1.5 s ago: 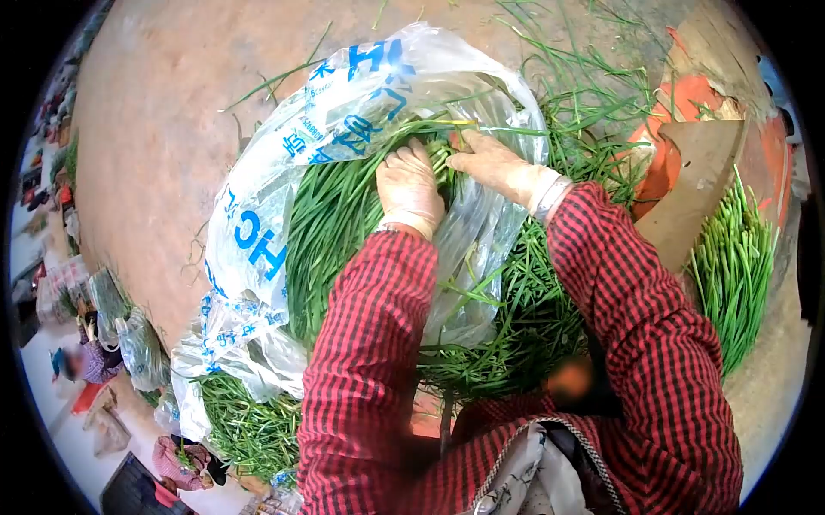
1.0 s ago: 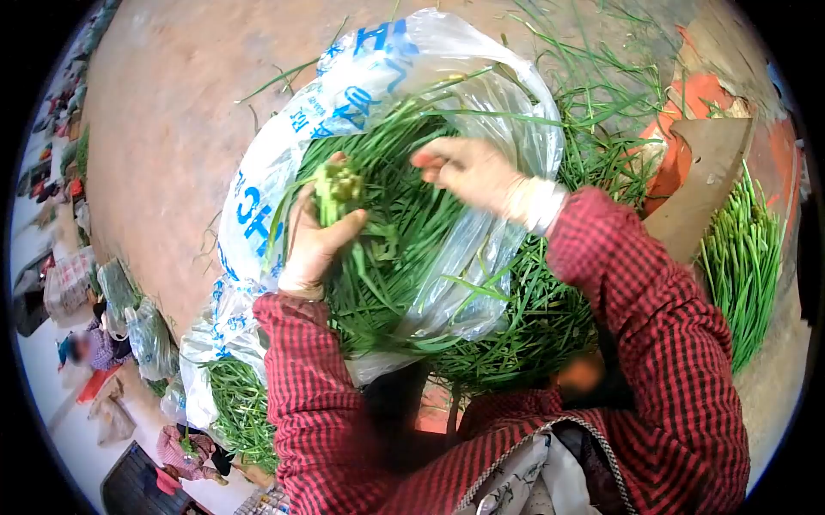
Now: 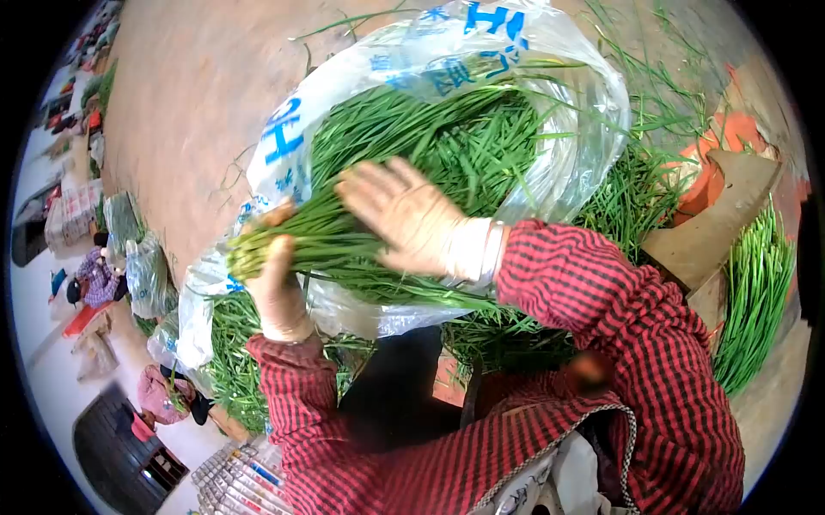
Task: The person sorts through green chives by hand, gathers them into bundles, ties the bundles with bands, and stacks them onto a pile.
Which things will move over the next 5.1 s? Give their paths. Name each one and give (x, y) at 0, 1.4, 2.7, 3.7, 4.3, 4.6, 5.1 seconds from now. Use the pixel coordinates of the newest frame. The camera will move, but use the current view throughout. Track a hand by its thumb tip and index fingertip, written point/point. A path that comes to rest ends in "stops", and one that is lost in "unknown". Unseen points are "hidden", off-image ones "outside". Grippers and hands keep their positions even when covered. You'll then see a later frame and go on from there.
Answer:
handful of green chives: (329, 242) (619, 437) (517, 502) outside (512, 498) outside (481, 508)
left hand: (283, 241)/(273, 212) (599, 412)/(640, 416) (515, 494)/(518, 483) (462, 505)/(470, 502) outside/(480, 506) outside/(493, 508) outside/(484, 507)
right hand: (383, 243)/(342, 190) (604, 454)/(630, 373) outside/(602, 498) outside (690, 450)/(689, 416) outside (627, 484)/(644, 452)

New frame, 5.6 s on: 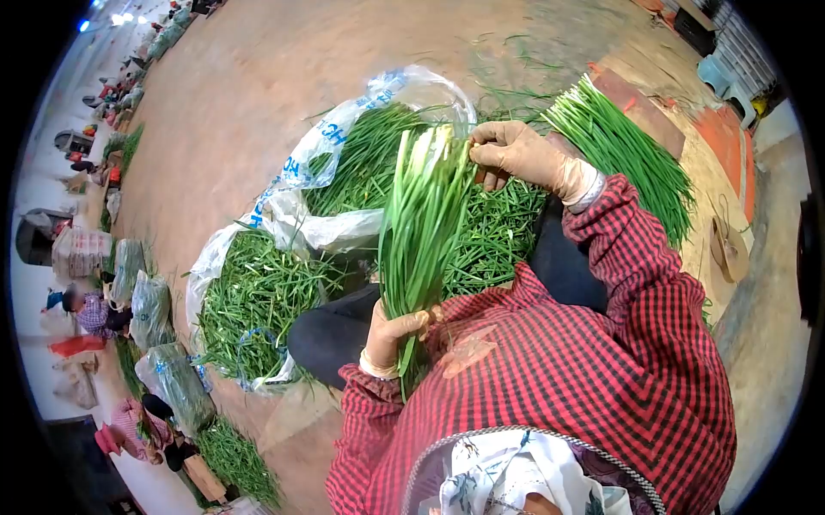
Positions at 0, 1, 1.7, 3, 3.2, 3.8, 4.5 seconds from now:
handful of green chives: (416, 238) (415, 239) (431, 249) (422, 247) (423, 244) (422, 239) (411, 240)
right hand: (468, 151)/(469, 161) (464, 178)/(460, 147) (487, 193)/(478, 189) (478, 156)/(479, 145) (460, 211)/(462, 177) (445, 171)/(437, 172) (443, 202)/(437, 177)

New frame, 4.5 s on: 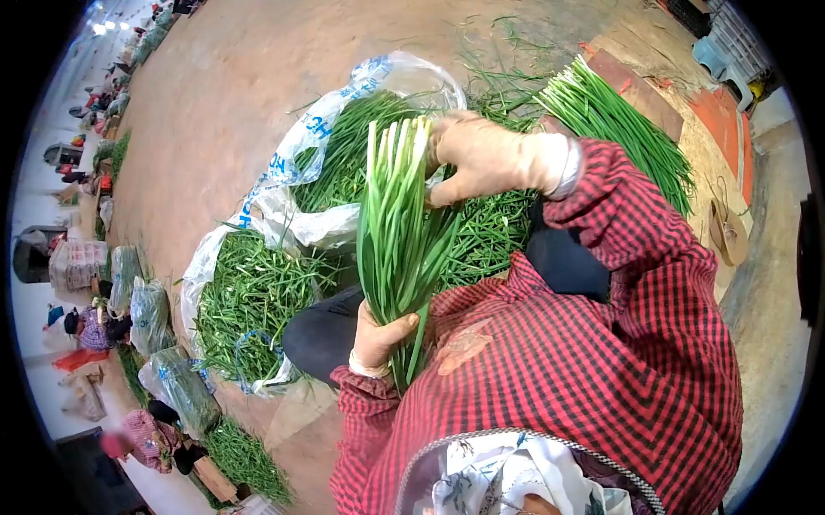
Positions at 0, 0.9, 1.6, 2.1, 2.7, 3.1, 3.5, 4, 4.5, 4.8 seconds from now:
handful of green chives: (400, 238) (382, 245) (406, 235) (426, 244) (431, 246) (396, 254) (424, 232) (439, 157) (447, 211) (484, 163)
left hand: (416, 318)/(409, 286) (402, 320)/(396, 286) (415, 308)/(410, 283) (419, 325)/(418, 297) (424, 328)/(425, 300) (401, 334)/(402, 294) (437, 311)/(436, 274) (350, 243)/(303, 186) (471, 213)/(464, 188) (507, 197)/(476, 154)
right hand: (431, 198)/(424, 170) (437, 151)/(435, 153) (460, 160)/(448, 121) (478, 198)/(468, 185) (475, 194)/(447, 177) (524, 108)/(530, 106) (444, 104)/(396, 96) (394, 100)/(385, 102) (428, 129)/(411, 93) (467, 154)/(461, 113)

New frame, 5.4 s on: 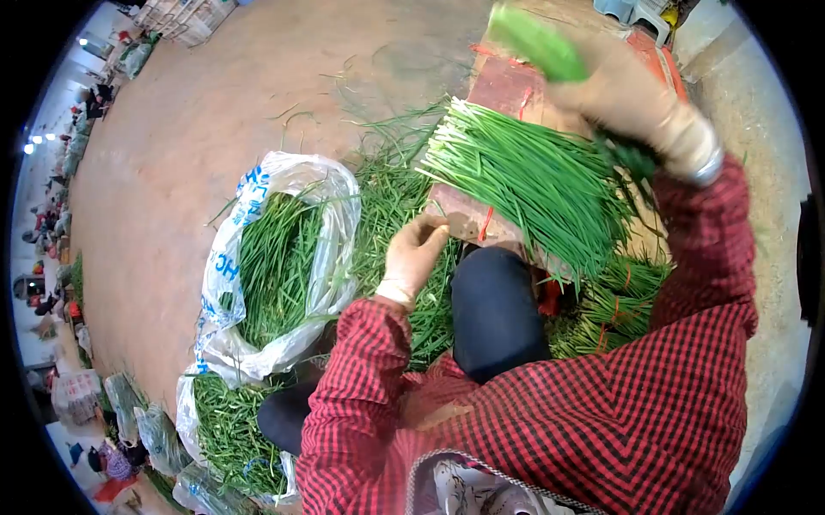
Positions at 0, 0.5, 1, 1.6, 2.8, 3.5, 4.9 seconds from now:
handful of green chives: (586, 84) (518, 130) hidden hidden hidden hidden hidden
large bundle of green chives: (526, 174) (526, 174) (526, 174) (513, 165) (522, 178) (523, 193) (518, 191)
red tie string: (486, 223) (482, 208) (480, 209) (479, 203) (495, 212) (488, 193) (491, 185)
left hand: (445, 230)/(444, 223) (492, 224)/(476, 210) (476, 209)/(479, 204) (477, 200)/(482, 194) (492, 217)/(492, 218) (484, 204)/(486, 207) (469, 181)/(459, 179)
right hand: (544, 86)/(542, 57) (468, 153)/(480, 98) (520, 103)/(530, 104) (505, 108)/(509, 106) (489, 143)/(484, 127) (485, 184)/(476, 177) (489, 173)/(485, 167)

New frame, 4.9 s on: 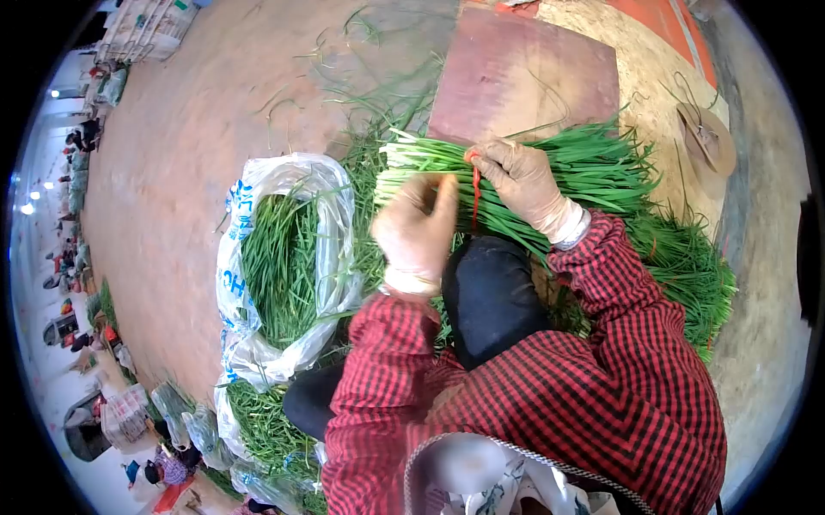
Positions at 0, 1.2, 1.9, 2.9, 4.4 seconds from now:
large bundle of green chives: (513, 180) (536, 158) (546, 128) (538, 121) (521, 132)
red tie string: (476, 183) (495, 159) (497, 173) stops
left hand: (449, 178)/(438, 176) (428, 150)/(425, 138) (501, 200)/(480, 120) (503, 191)/(471, 120) (506, 193)/(468, 125)
right hand: (475, 161)/(471, 153) (494, 133)/(496, 126) (499, 187)/(505, 179) (574, 130)/(567, 134) (505, 54)/(504, 47)

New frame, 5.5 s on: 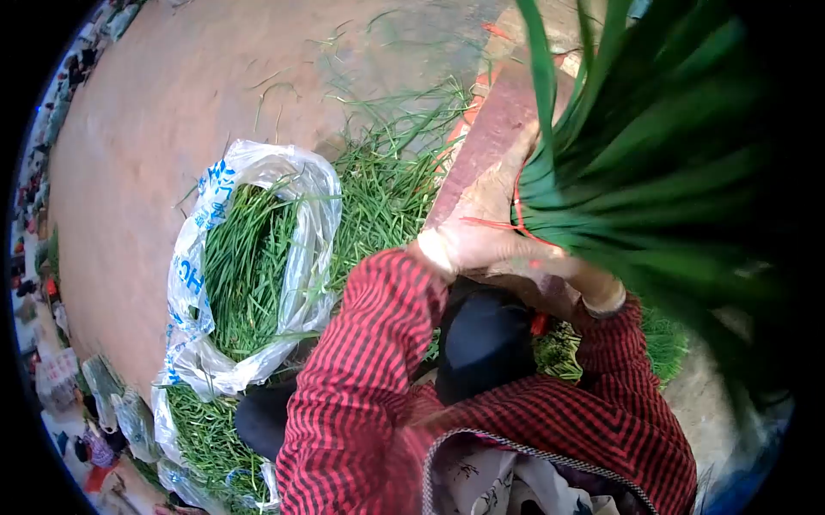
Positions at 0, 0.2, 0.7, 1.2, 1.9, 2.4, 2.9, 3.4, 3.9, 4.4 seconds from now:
large bundle of green chives: (632, 180) (652, 195) (539, 192) (536, 199) (526, 169) (413, 127) (626, 310) (457, 233) (643, 341) (636, 357)
red tie string: (520, 221) (513, 237) (497, 217) (491, 236) (469, 208) (532, 282) (593, 368) (496, 256) (643, 338) (681, 337)
left hand: (555, 239)/(532, 129) (528, 236)/(508, 156) (491, 243)/(461, 194) (488, 262)/(465, 164) (495, 245)/(466, 184) (358, 208)/(351, 180) (574, 303)/(587, 232) (398, 278)/(401, 210) (632, 361)/(639, 308) (606, 387)/(614, 340)
right hand: (533, 275)/(546, 212) (521, 288)/(522, 242) (484, 282)/(484, 274) (515, 256)/(503, 271) (567, 208)/(532, 220) (598, 293)/(594, 173) (627, 367)/(700, 294) (640, 338)/(634, 333) (646, 376)/(618, 356) (668, 351)/(661, 337)

